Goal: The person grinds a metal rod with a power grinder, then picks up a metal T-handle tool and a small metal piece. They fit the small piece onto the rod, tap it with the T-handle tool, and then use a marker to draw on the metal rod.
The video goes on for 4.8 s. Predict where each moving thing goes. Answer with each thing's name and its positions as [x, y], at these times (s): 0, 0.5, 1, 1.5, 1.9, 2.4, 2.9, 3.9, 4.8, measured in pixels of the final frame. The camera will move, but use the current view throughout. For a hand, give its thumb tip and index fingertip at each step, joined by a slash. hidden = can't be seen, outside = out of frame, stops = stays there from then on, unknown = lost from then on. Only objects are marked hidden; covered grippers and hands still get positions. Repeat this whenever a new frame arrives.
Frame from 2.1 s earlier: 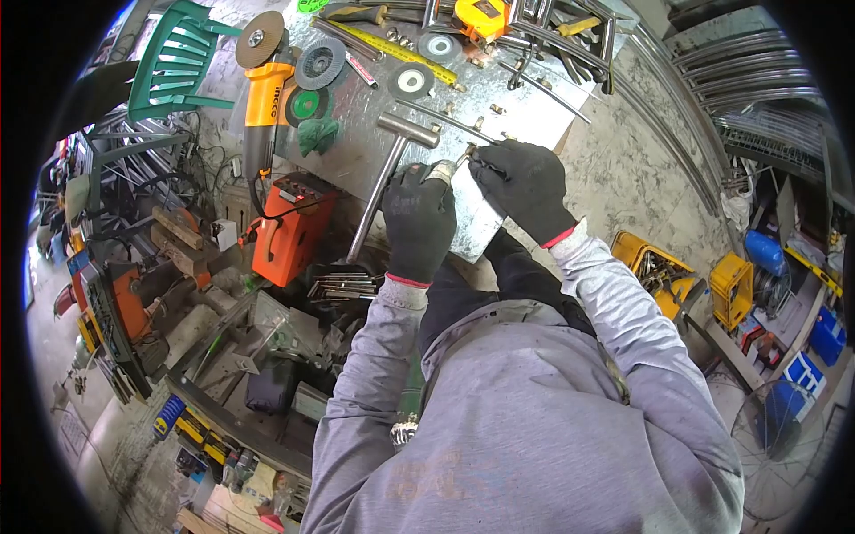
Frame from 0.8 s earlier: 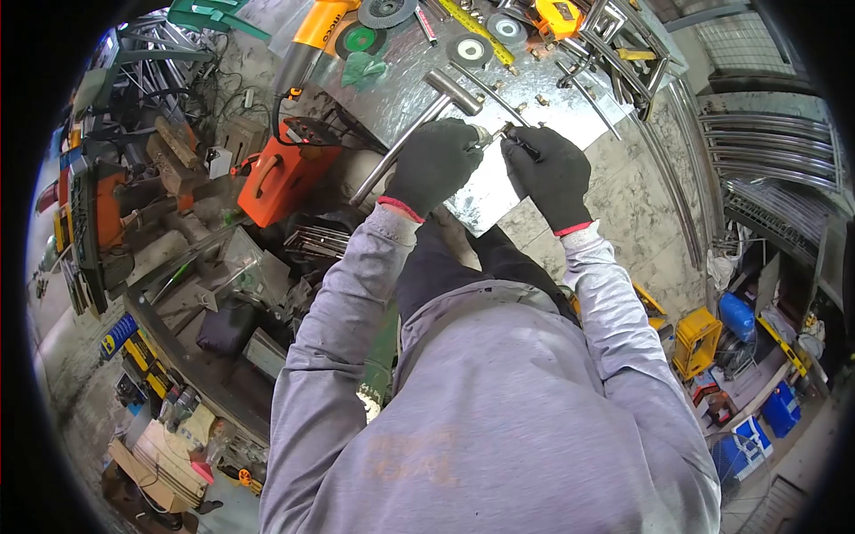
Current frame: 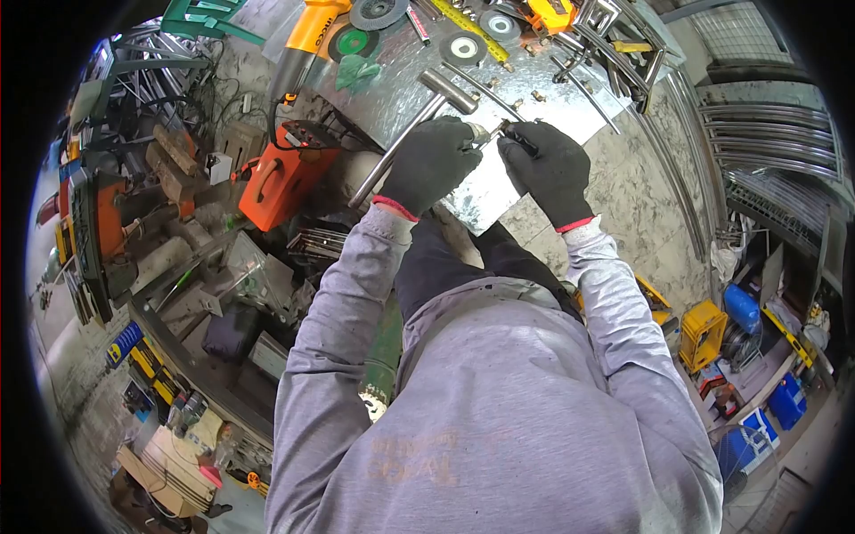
thin bent metal rod: [476, 144] [476, 147] [467, 153] [468, 160] [468, 160] [437, 127] [444, 125] stops
black marker pen: [520, 140] [519, 142] [518, 144] [521, 147] [520, 145] [497, 139] [490, 120] [488, 120] [497, 103]
metal T-handle hammer: [405, 136] [405, 136] [405, 136] [405, 136] [393, 118] [385, 120] stops
small metal sleeve piece: [505, 125] [504, 127] [505, 126] [506, 127] [506, 126] [484, 125] [475, 100] stops
left hand: [477, 155]/[474, 141] [478, 157]/[470, 139] [477, 158]/[473, 141] [434, 138]/[417, 125] [403, 124]/[388, 104] [433, 139]/[420, 133] [447, 132]/[434, 123] [449, 134]/[441, 117] [450, 135]/[441, 118]
right hand: [506, 143]/[513, 131] [505, 141]/[512, 132] [505, 147]/[511, 132] [508, 147]/[514, 136] [505, 147]/[513, 138] [485, 138]/[492, 131] [478, 115]/[488, 113] [478, 118]/[488, 118] [481, 119]/[483, 107]

